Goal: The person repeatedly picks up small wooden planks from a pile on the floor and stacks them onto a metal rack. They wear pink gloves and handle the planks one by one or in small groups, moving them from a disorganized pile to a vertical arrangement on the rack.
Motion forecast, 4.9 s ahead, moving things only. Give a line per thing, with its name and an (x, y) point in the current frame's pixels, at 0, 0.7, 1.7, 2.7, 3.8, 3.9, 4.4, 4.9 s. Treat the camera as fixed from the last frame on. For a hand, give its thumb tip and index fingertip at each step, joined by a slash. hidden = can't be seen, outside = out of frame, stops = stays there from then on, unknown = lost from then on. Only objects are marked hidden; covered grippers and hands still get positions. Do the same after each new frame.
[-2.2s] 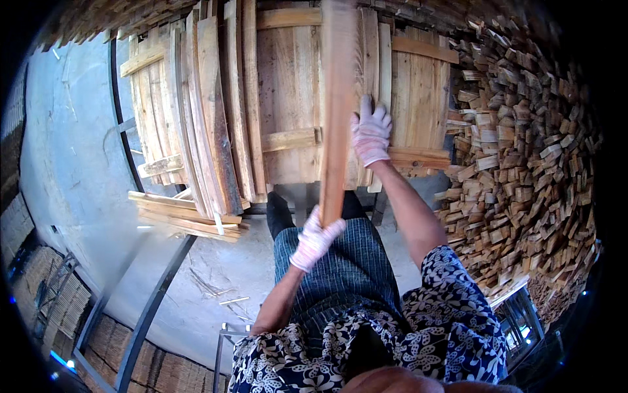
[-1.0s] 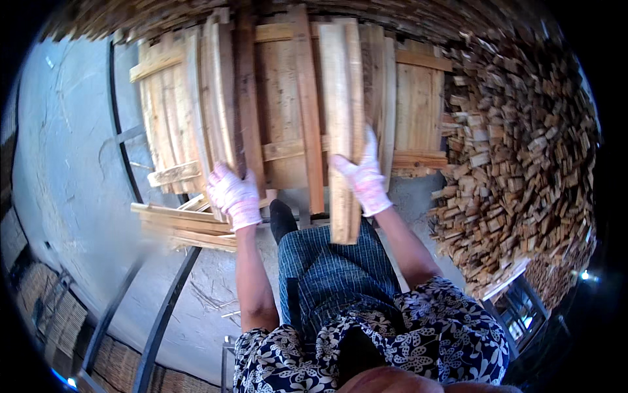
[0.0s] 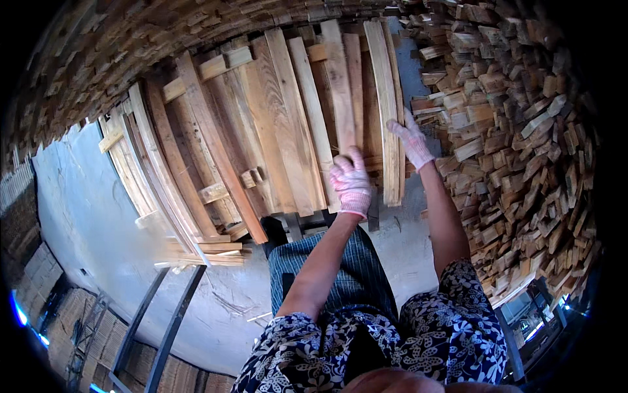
bunch of pale planks: (386, 113) (390, 106) (387, 108) (357, 114) (165, 163) (171, 165) (202, 173) (384, 117)
pair of brown planks: (342, 96) (342, 116) stops
narrow yellowish plank: (180, 159) (173, 153) (311, 101) (318, 130) stops
pale white-edged planks: (148, 183) (148, 183) (148, 183) (148, 183) (148, 168) (147, 167) (156, 163) (208, 160)
left hand: (357, 174)/(344, 149) (205, 194)/(188, 191) (330, 162)/(315, 144) (255, 188)/(235, 176) (176, 210)/(165, 208) (178, 206)/(166, 203) (183, 204)/(168, 197) (234, 215)/(220, 200)
right hand: (392, 125)/(402, 111) (380, 131)/(397, 102) (379, 126)/(398, 105) (354, 131)/(373, 109) (171, 180)/(174, 140) (180, 176)/(184, 141) (215, 189)/(219, 159) (385, 135)/(398, 112)

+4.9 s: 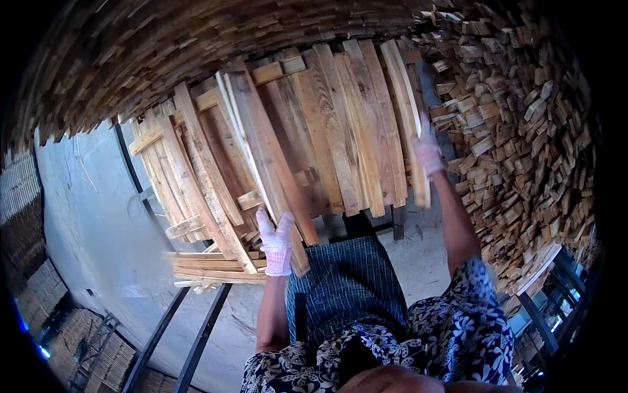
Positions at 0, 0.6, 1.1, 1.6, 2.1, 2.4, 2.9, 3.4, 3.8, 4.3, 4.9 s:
long reddish-brown plank: (277, 155) (277, 155) (277, 155) (277, 155) (277, 155) (277, 155) (277, 155) (277, 155) (268, 146) (230, 181) (261, 160)
bunch of pale planks: (408, 120) (412, 95) (397, 99) (401, 118) (401, 118) (401, 118) (401, 118) (401, 118) (401, 118) hidden hidden
pale white-edged planks: (253, 165) (391, 125) (388, 121) (388, 121) (388, 121) (388, 121) (388, 121) (388, 121) (388, 121) hidden hidden
flat tan plank: hidden (246, 171) (246, 171) (252, 157) (239, 163) hidden hidden hidden hidden hidden hidden
light brown plank: (207, 155) (207, 155) (207, 155) (207, 155) (206, 163) (223, 180) (424, 120) (425, 139) (431, 109) (413, 107) hidden
pale pinkish plank: (203, 192) (203, 192) (194, 199) (175, 204) (182, 182) (181, 175) (225, 183) (420, 144) (422, 110) (402, 113) hidden
left hand: (285, 216)/(267, 204) (428, 161)/(405, 141) (248, 246)/(224, 249) (234, 250)/(214, 249) (235, 234)/(213, 231) (224, 214)/(194, 207) (242, 197)/(211, 180) (429, 166)/(407, 141) (280, 168)/(256, 157) (243, 178)/(223, 173) (240, 228)/(227, 230)
right hand: (410, 136)/(418, 115) (414, 108)/(419, 96) (400, 108)/(410, 94) (256, 162)/(252, 142) (211, 160)/(205, 128) (227, 177)/(232, 138) (418, 120)/(425, 98) (415, 124)/(412, 108) (417, 93)/(423, 78) (413, 92)/(411, 78) (250, 153)/(250, 122)

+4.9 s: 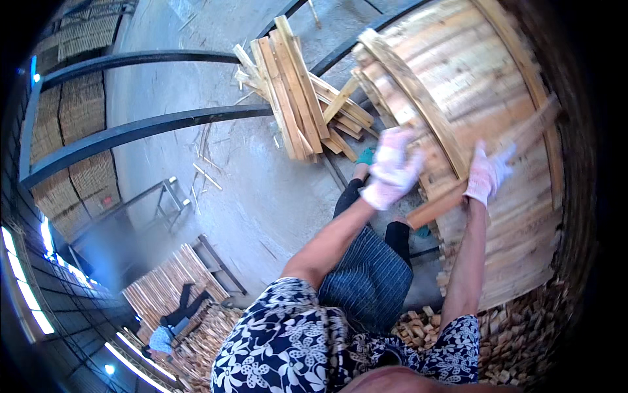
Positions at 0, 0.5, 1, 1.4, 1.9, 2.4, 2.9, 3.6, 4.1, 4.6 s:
long reddish-brown plank: (488, 167) (496, 185) (504, 184) (503, 186) (501, 180) (455, 259) (530, 223) (529, 207) (530, 211) (530, 200)
bunch of yellowish wooden slats: (278, 98) (271, 104) (269, 116) (270, 108) (259, 109) (477, 222) (479, 114) (454, 169) (386, 246) (435, 259)
left hand: (415, 152)/(410, 136) (295, 131)/(267, 132) (287, 130)/(273, 129) (291, 118)/(277, 124) (324, 160)/(324, 147) (440, 262)/(440, 225) (431, 160)/(422, 136) (468, 201)/(456, 172) (393, 278)/(391, 276) (424, 261)/(425, 261)
right hand: (486, 148)/(513, 147) (496, 152)/(523, 151) (501, 155)/(527, 153) (500, 152)/(527, 151) (500, 161)/(527, 154) (486, 219)/(499, 196) (531, 238)/(532, 215) (534, 213)/(535, 195) (537, 234)/(538, 212) (536, 224)/(540, 198)

